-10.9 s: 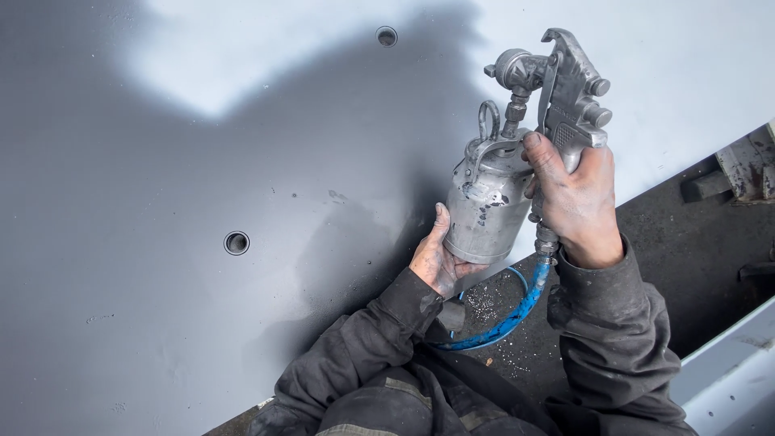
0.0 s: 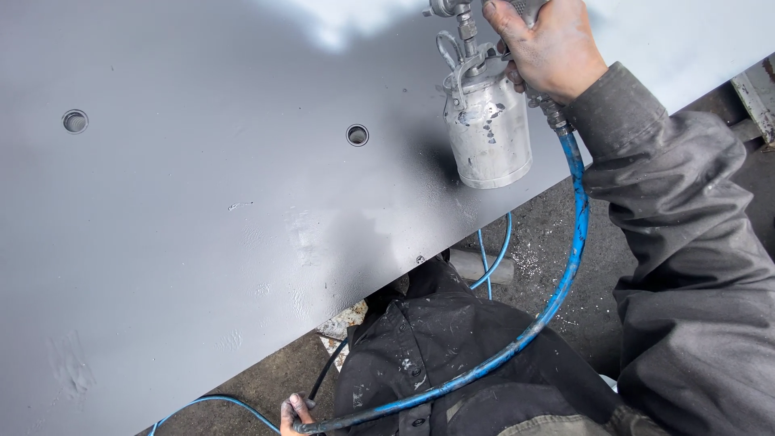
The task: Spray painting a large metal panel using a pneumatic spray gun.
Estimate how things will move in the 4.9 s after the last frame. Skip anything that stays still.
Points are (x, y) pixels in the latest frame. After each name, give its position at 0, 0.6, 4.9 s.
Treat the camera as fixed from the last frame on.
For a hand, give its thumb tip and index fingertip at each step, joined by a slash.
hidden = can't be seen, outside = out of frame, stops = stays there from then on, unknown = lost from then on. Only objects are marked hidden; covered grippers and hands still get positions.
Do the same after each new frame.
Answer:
silver spray gun with paint cup: (494, 79) (498, 90) (511, 106)
blue air hose: (523, 340) (519, 350) (549, 385)
right hand: (494, 7)/(506, 19) (501, 25)/(509, 42) (515, 36)/(525, 63)

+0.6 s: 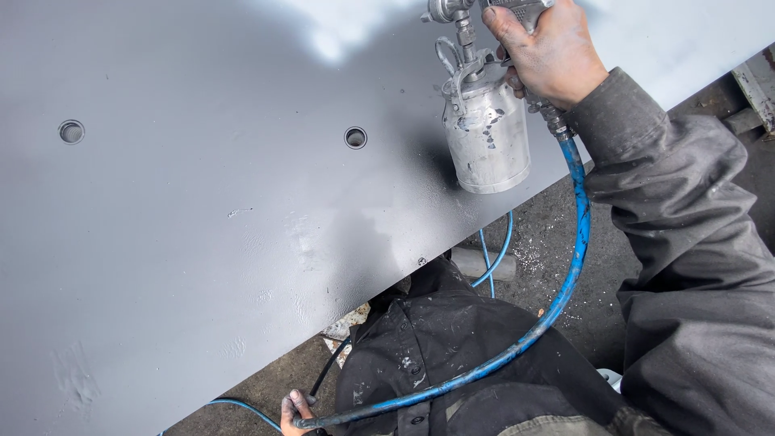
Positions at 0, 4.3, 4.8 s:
silver spray gun with paint cup: (492, 82) (506, 98) (500, 119)
blue air hose: (523, 344) (553, 379) (559, 368)
right hand: (492, 16)/(501, 33) (507, 26)/(518, 53) (496, 69)/(508, 85)

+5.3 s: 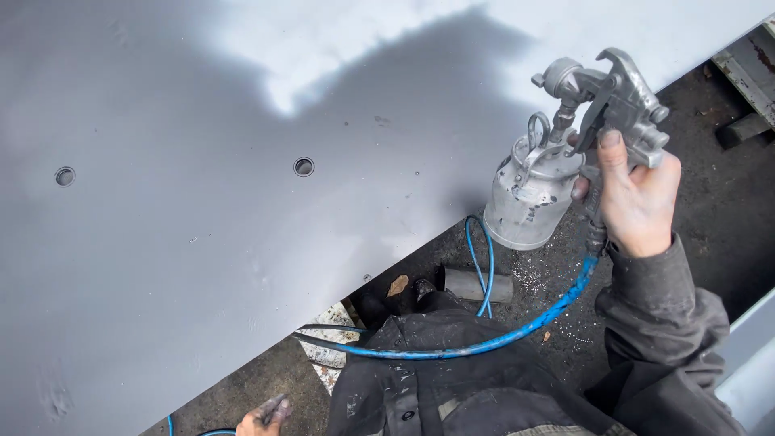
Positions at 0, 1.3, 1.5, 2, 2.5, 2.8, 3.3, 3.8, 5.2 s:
silver spray gun with paint cup: (567, 151) (504, 236) (504, 252) (508, 249) (506, 252) (509, 248) (515, 243) (512, 248) (508, 227)
blue air hose: (503, 340) (447, 264) (516, 202) (525, 206) (517, 208) (525, 202) (500, 262) (497, 272) (492, 250)
right hand: (598, 132)/(585, 121) (555, 243)/(562, 206) (554, 258)/(555, 238) (535, 241)/(552, 239) (533, 259)/(552, 255) (529, 250)/(564, 253) (544, 230)/(549, 238) (539, 241)/(541, 239) (528, 224)/(539, 205)

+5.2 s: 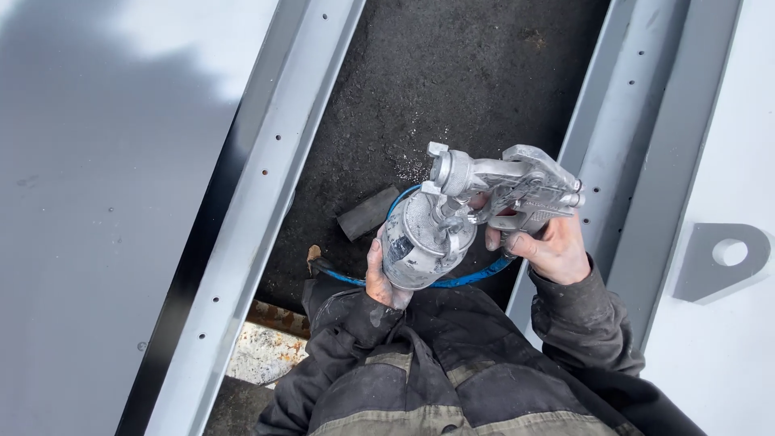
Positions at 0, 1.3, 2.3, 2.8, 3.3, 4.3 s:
silver spray gun with paint cup: (460, 212) (471, 216) (474, 216) (500, 195) (434, 76) (326, 251)
blue air hose: (466, 279) (470, 270) (467, 276) (474, 334) (455, 282) (402, 356)
left hand: (382, 241)/(391, 221) (388, 248)/(390, 219) (392, 249)/(396, 221) (412, 206)/(458, 197) (377, 127)/(442, 128) (292, 269)/(344, 216)
right hand: (490, 231)/(489, 195) (488, 210)/(508, 197) (482, 202)/(505, 192) (534, 240)/(530, 181) (469, 57)/(447, 63) (351, 290)/(327, 269)

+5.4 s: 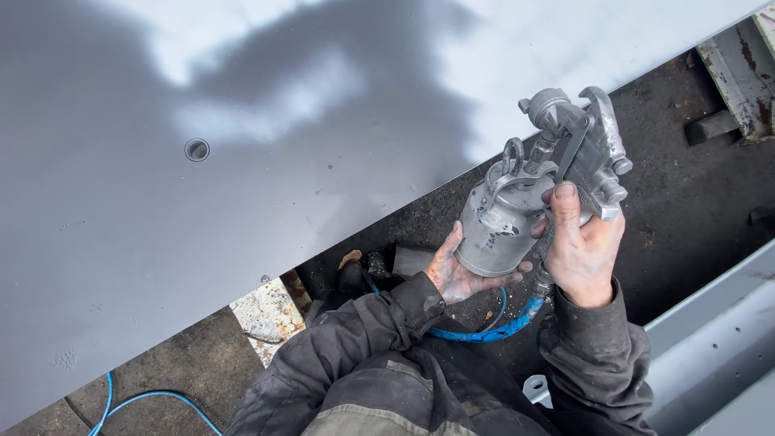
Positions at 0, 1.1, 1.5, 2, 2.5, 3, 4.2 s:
silver spray gun with paint cup: (539, 182) (389, 221) (460, 191) (480, 183) (447, 215) (443, 210) (421, 199)
blue air hose: (490, 335) (427, 336) (445, 337) (454, 328) (434, 331) (427, 336) (433, 332)
left hand: (460, 218)/(496, 218) (369, 270)/(390, 247) (385, 251)/(420, 246) (347, 280)/(369, 278) (399, 245)/(416, 241) (401, 246)/(422, 244) (375, 261)/(398, 269)
right hand: (567, 180)/(565, 171) (390, 234)/(383, 217) (469, 177)/(463, 194) (489, 174)/(487, 199) (452, 237)/(445, 235) (442, 229)/(436, 230) (415, 193)/(419, 214)

